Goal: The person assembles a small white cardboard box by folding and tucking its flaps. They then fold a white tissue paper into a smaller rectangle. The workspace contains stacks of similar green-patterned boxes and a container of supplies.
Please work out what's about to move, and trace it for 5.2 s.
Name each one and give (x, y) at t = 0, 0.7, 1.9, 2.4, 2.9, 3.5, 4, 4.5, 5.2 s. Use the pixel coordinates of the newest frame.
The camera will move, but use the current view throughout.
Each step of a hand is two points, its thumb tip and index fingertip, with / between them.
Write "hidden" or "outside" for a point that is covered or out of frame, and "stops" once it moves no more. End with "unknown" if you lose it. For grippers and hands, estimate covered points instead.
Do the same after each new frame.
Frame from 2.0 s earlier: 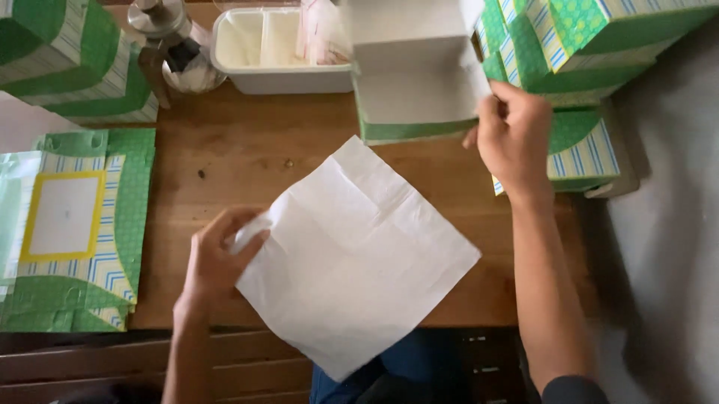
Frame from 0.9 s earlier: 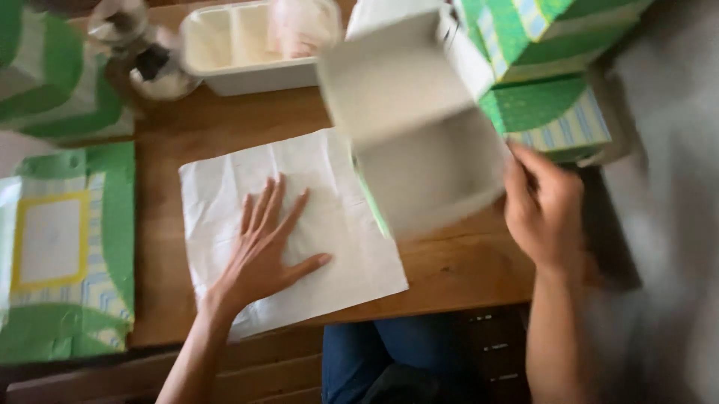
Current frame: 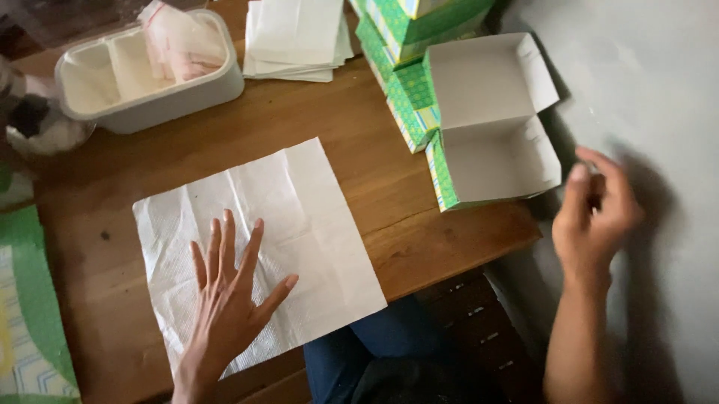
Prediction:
white tissue paper: (261, 256) (263, 237) (274, 228) (281, 224) (271, 231) (231, 243) (232, 239) (237, 218) (244, 220)
left hand: (293, 280)/(259, 219) (277, 259)/(234, 216) (252, 210)/(232, 169) (249, 212)/(214, 171) (256, 257)/(250, 230) (310, 221)/(305, 181) (319, 295)/(294, 242) (265, 264)/(241, 228) (204, 269)/(161, 244)
right hand: (583, 168)/(579, 154) (301, 258)/(309, 211) (248, 197)/(236, 163) (287, 173)/(278, 135) (314, 203)/(314, 187) (280, 337)/(271, 313) (271, 202)/(252, 184) (297, 256)/(295, 221) (300, 210)/(291, 176)

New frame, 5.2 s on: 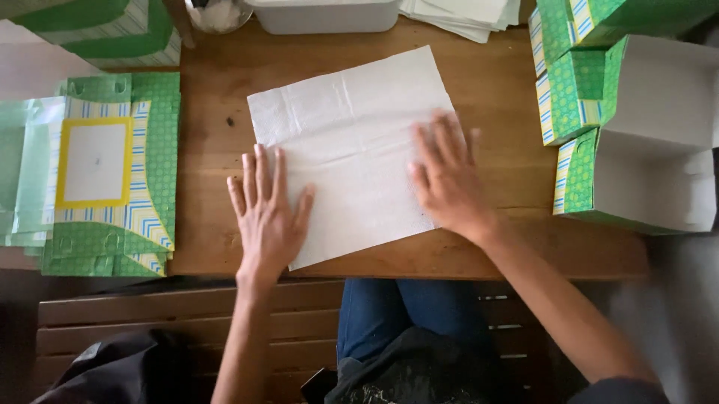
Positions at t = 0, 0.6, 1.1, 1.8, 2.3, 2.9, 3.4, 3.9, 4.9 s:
white tissue paper: (359, 155) (363, 152) (359, 152) (388, 173) (386, 176) (386, 200) (386, 166) (385, 155) (385, 150)
left hand: (312, 186)/(280, 149) (342, 164)/(337, 116) (338, 157)/(300, 99) (395, 168)/(381, 124) (332, 237)/(329, 168) (291, 284)/(303, 276) (289, 188)/(283, 186) (296, 152)/(283, 144) (296, 149)/(291, 133)
right hand: (413, 165)/(415, 128) (342, 134)/(338, 103) (389, 120)/(390, 82) (394, 141)/(396, 103) (443, 203)/(441, 165) (485, 285)/(482, 282) (484, 175)/(486, 169) (478, 141)/(476, 135) (476, 128)/(477, 128)

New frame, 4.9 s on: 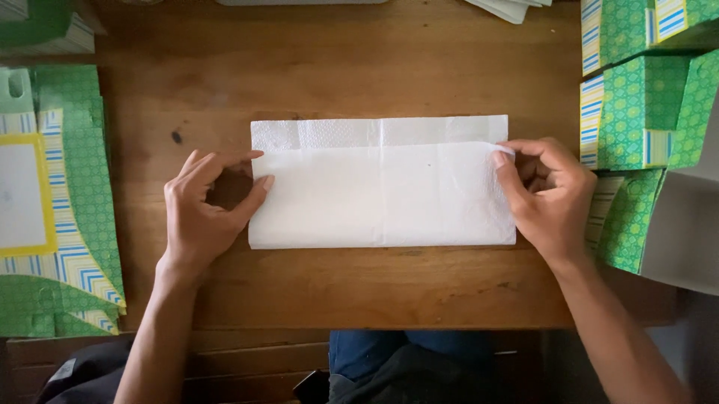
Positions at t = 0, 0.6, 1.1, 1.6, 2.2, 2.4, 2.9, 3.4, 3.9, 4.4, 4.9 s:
left hand: (266, 179)/(258, 158) (269, 183)/(241, 148) (270, 182)/(263, 168) (277, 200)/(264, 171) (277, 202)/(262, 174) (276, 203)/(262, 173) (276, 202)/(265, 173) (276, 202)/(259, 166) (276, 203)/(257, 167) (390, 248)/(349, 182) (382, 235)/(317, 179)
right hand: (499, 154)/(500, 152) (502, 158)/(516, 134) (519, 165)/(494, 154) (501, 178)/(496, 157) (508, 184)/(501, 142) (530, 179)/(497, 143) (536, 176)/(499, 143) (500, 185)/(498, 143) stops

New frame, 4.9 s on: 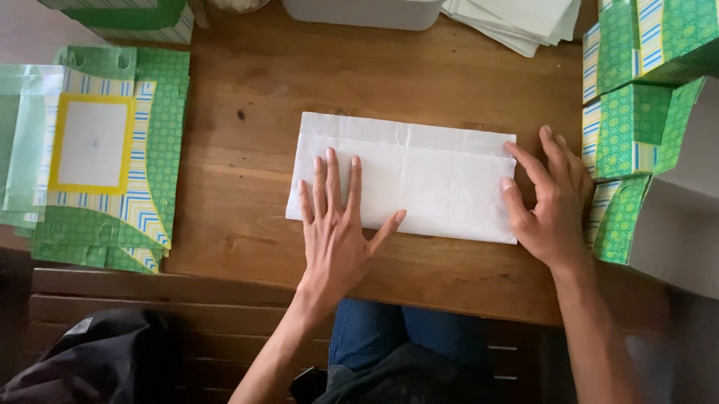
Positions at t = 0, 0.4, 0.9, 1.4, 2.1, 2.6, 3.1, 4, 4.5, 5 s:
left hand: (402, 213)/(353, 156) (400, 215)/(343, 157) (405, 218)/(340, 158) (407, 227)/(342, 161) (405, 226)/(342, 162) (405, 223)/(341, 162) (405, 225)/(344, 160) (453, 277)/(421, 200) (404, 270)/(360, 210) (358, 256)/(301, 208)
right hand: (508, 183)/(506, 148) (507, 183)/(507, 148) (508, 183)/(507, 148) (463, 241)/(472, 197) unknown

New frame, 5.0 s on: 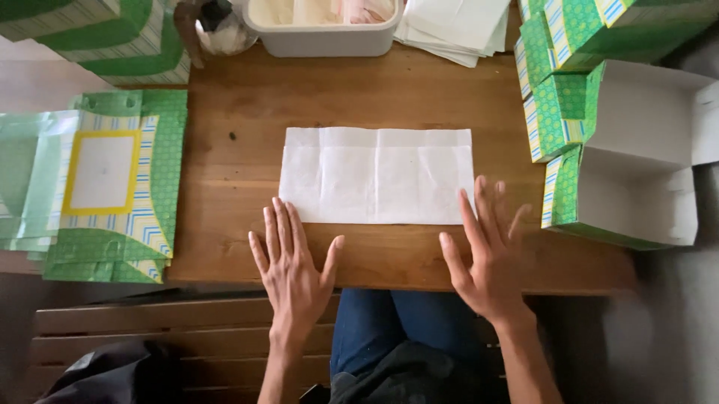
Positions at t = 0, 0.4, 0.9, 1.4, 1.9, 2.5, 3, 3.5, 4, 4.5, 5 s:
white tissue paper: (376, 176) (378, 176) (380, 174) (382, 174) (381, 175) (381, 176) (379, 177) (376, 175) (398, 181) (392, 190) (389, 192)
left hand: (341, 241)/(287, 203) (336, 240)/(288, 203) (336, 237)/(288, 201) (338, 238)/(290, 202) (355, 237)/(297, 198) (400, 262)/(364, 211) (340, 244)/(296, 206) (328, 226)/(293, 192) (346, 149)/(346, 120) (347, 124)/(343, 96) (345, 119)/(339, 89)
right hand: (440, 238)/(459, 193) (340, 270)/(339, 226) (397, 262)/(408, 217) (442, 252)/(450, 216) (453, 253)/(465, 219) (455, 252)/(465, 221) (454, 253)/(461, 221) (431, 213)/(427, 192) (435, 200)/(430, 192) (418, 119)/(428, 96) (417, 106)/(417, 103)

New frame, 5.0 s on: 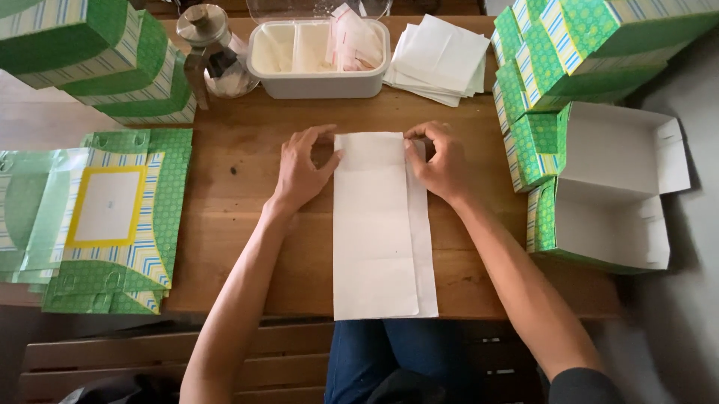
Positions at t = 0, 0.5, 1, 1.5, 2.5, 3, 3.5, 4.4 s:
white tissue paper: (383, 222) (383, 223) (382, 231) (383, 239) stops
left hand: (341, 155)/(335, 128) (336, 151)/(338, 137) (347, 206)/(335, 141) (356, 232)/(353, 185) (351, 231)/(347, 202) (355, 238)/(347, 203) stops
right hand: (406, 143)/(406, 139) (399, 155)/(404, 123) (399, 171)/(396, 168) (400, 189)/(394, 185) (402, 202)/(391, 196) (400, 201)/(391, 196) (403, 205)/(391, 200) (403, 208)/(391, 204)

